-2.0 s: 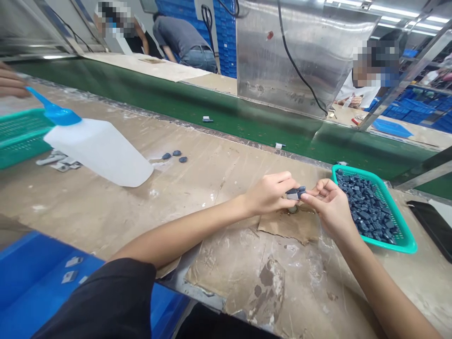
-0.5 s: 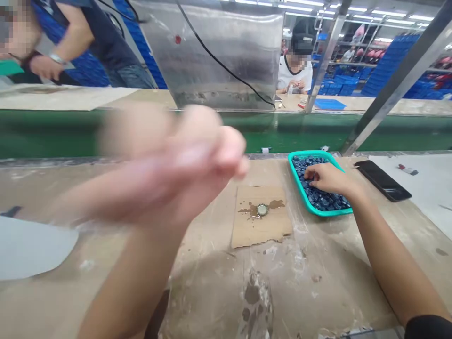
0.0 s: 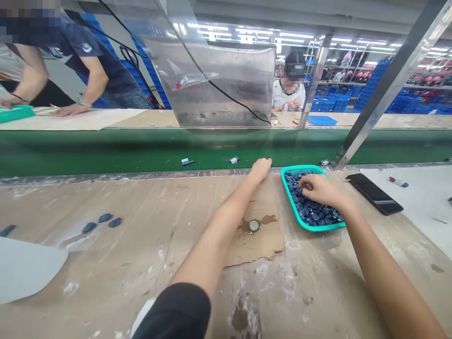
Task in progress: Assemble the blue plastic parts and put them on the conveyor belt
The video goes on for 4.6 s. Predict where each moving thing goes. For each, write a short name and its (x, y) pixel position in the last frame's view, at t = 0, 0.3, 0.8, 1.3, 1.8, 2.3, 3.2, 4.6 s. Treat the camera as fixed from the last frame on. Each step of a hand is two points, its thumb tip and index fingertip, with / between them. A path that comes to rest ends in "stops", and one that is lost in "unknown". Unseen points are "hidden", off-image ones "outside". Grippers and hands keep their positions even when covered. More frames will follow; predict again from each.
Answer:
blue and white plastic part: (234, 182) (242, 185) (228, 193) (242, 204) (250, 208) (229, 163) stops
blue and white plastic part: (186, 161) (186, 161) (186, 161) (186, 161) (186, 161) (197, 172) (218, 194) (231, 177)
dark blue plastic cap: hidden (275, 199) (251, 223) (253, 199) (255, 204) hidden hidden hidden
left hand: (269, 169)/(272, 166) (248, 188)/(246, 180) (242, 198)/(242, 186) (249, 208)/(250, 201) (251, 211)/(252, 210) (222, 165)/(223, 156) (238, 196)/(241, 188) (241, 179)/(242, 173)
right hand: (305, 190)/(299, 192) (281, 201)/(272, 203) (258, 223)/(254, 223) (253, 202)/(268, 192) (250, 207)/(266, 207) (313, 195)/(302, 196) (257, 225)/(254, 226) (271, 185)/(273, 182)

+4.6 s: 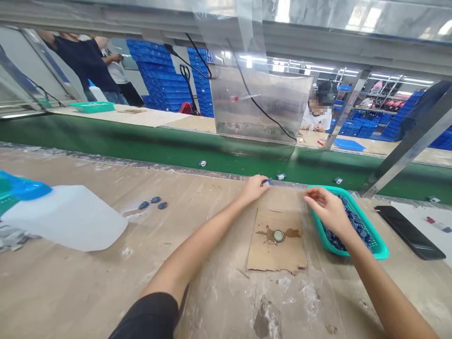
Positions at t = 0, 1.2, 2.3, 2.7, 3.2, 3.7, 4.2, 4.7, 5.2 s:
blue and white plastic part: (266, 183) (281, 176) stops
blue and white plastic part: (203, 163) (252, 172) (266, 192) (279, 206) (282, 212) (269, 188) (269, 169) stops
dark blue plastic cap: hidden (330, 199) (278, 230) (289, 210) (287, 209) (270, 188) hidden hidden hidden
left hand: (268, 186)/(269, 181) (252, 175)/(253, 171) (270, 200)/(268, 191) (281, 211)/(284, 202) (281, 214)/(283, 208) (268, 194)/(271, 187) (251, 171)/(252, 164) (243, 170)/(245, 162) (241, 176)/(248, 166)
right hand: (302, 197)/(303, 194) (332, 203)/(326, 197) (286, 232)/(284, 230) (291, 212)/(301, 202) (288, 212)/(302, 210) (306, 198)/(305, 191) (315, 199)/(309, 199) (316, 200)/(311, 203) (317, 201)/(311, 203)

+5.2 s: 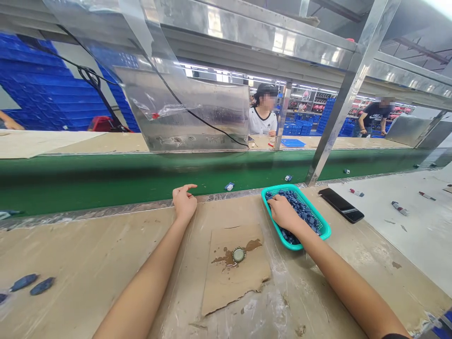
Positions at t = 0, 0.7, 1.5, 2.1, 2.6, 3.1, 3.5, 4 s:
left hand: (188, 201)/(196, 187) (191, 194)/(193, 184) (195, 194)/(199, 189) (193, 196)/(200, 191) stops

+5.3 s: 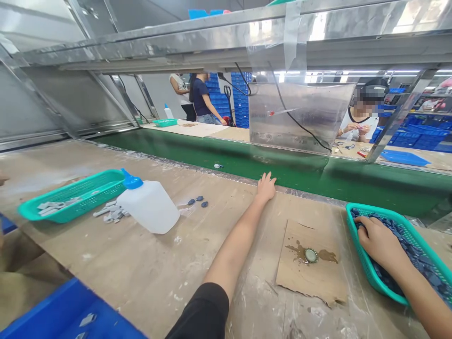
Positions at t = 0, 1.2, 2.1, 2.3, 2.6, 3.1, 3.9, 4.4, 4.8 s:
blue and white plastic part: hidden (292, 211) (301, 221) (302, 224) (311, 234) (315, 240) (321, 188) stops
blue and white plastic part: (218, 166) (218, 166) (218, 166) (218, 166) (218, 166) (218, 166) (266, 178) (282, 182) (285, 190)
dark blue plastic cap: hidden (327, 232) (312, 251) (316, 244) (319, 232) (319, 234) hidden hidden hidden
left hand: (271, 185)/(278, 178) (299, 213)/(297, 207) (302, 229)/(302, 216) (302, 230)/(305, 219) (309, 241)/(308, 232) (311, 239)/(310, 237) (287, 183)/(290, 174) (285, 186)/(283, 178) (289, 193)/(288, 187)
right hand: (360, 224)/(353, 221) (327, 233)/(323, 228) (319, 253)/(319, 250) (319, 247)/(324, 244) (324, 233)/(337, 229) (318, 241)/(338, 242) (374, 239)/(359, 222) (384, 237)/(372, 229) (383, 231)/(381, 228)

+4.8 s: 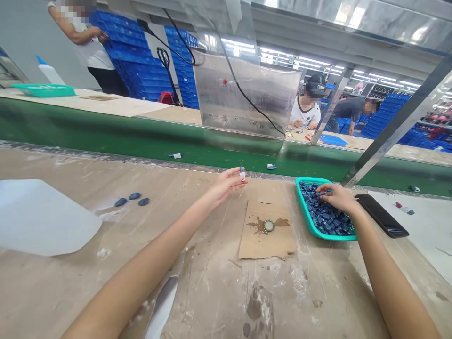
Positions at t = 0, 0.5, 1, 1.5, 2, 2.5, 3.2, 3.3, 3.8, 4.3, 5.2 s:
blue and white plastic part: (242, 173) (246, 179) (254, 191) (264, 203) (265, 205) (280, 191) (259, 160) stops
blue and white plastic part: (176, 155) (176, 155) (176, 155) (176, 155) (176, 155) (176, 155) (237, 163) (239, 164) (244, 160) (250, 189) (259, 186)
dark blue plastic cap: hidden (296, 192) (268, 226) (278, 199) (275, 204) (287, 192) hidden hidden hidden hidden hidden
dark blue plastic cap: hidden hidden hidden hidden hidden hidden hidden hidden hidden (279, 200) (268, 225)
left hand: (245, 176)/(244, 170) (250, 182)/(250, 175) (259, 199)/(262, 189) (269, 210)/(271, 201) (269, 210)/(273, 199) (280, 197)/(284, 189) (240, 166)/(237, 164) (242, 167)/(239, 167) (244, 162)/(244, 156) (253, 183)/(252, 180) (257, 195)/(261, 188)
right hand: (319, 196)/(317, 194) (293, 197)/(293, 191) (274, 227)/(269, 231) (280, 201)/(294, 198) (278, 204)/(289, 204) (293, 191)/(289, 180) (327, 197)/(321, 193) (326, 197)/(320, 193) (307, 186)/(306, 183) (280, 197)/(278, 197) (275, 224)/(271, 223)

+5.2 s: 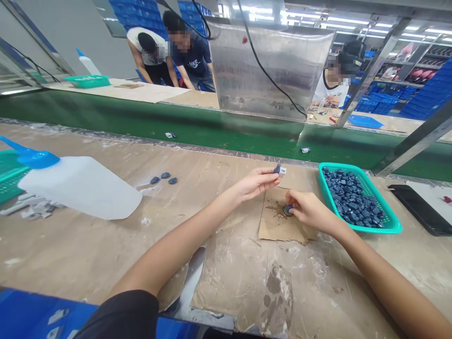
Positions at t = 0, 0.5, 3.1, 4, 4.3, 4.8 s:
blue and white plastic part: (280, 169) (293, 185) (295, 154) stops
blue and white plastic part: (169, 135) (169, 135) (221, 143) (279, 164) (289, 167) (281, 164)
dark blue plastic cap: (288, 209) (303, 184) hidden hidden hidden hidden
dark blue plastic cap: hidden hidden hidden hidden (323, 182) (288, 209)
left hand: (277, 178)/(282, 171) (293, 191)/(296, 194) (226, 141)/(225, 138) (281, 167)/(283, 163) (292, 171)/(294, 166) (287, 172)/(282, 163)
right hand: (295, 209)/(291, 208) (306, 184)/(318, 178) (354, 235)/(358, 232) (354, 198)/(345, 197) (327, 185)/(328, 182) (293, 209)/(291, 206)

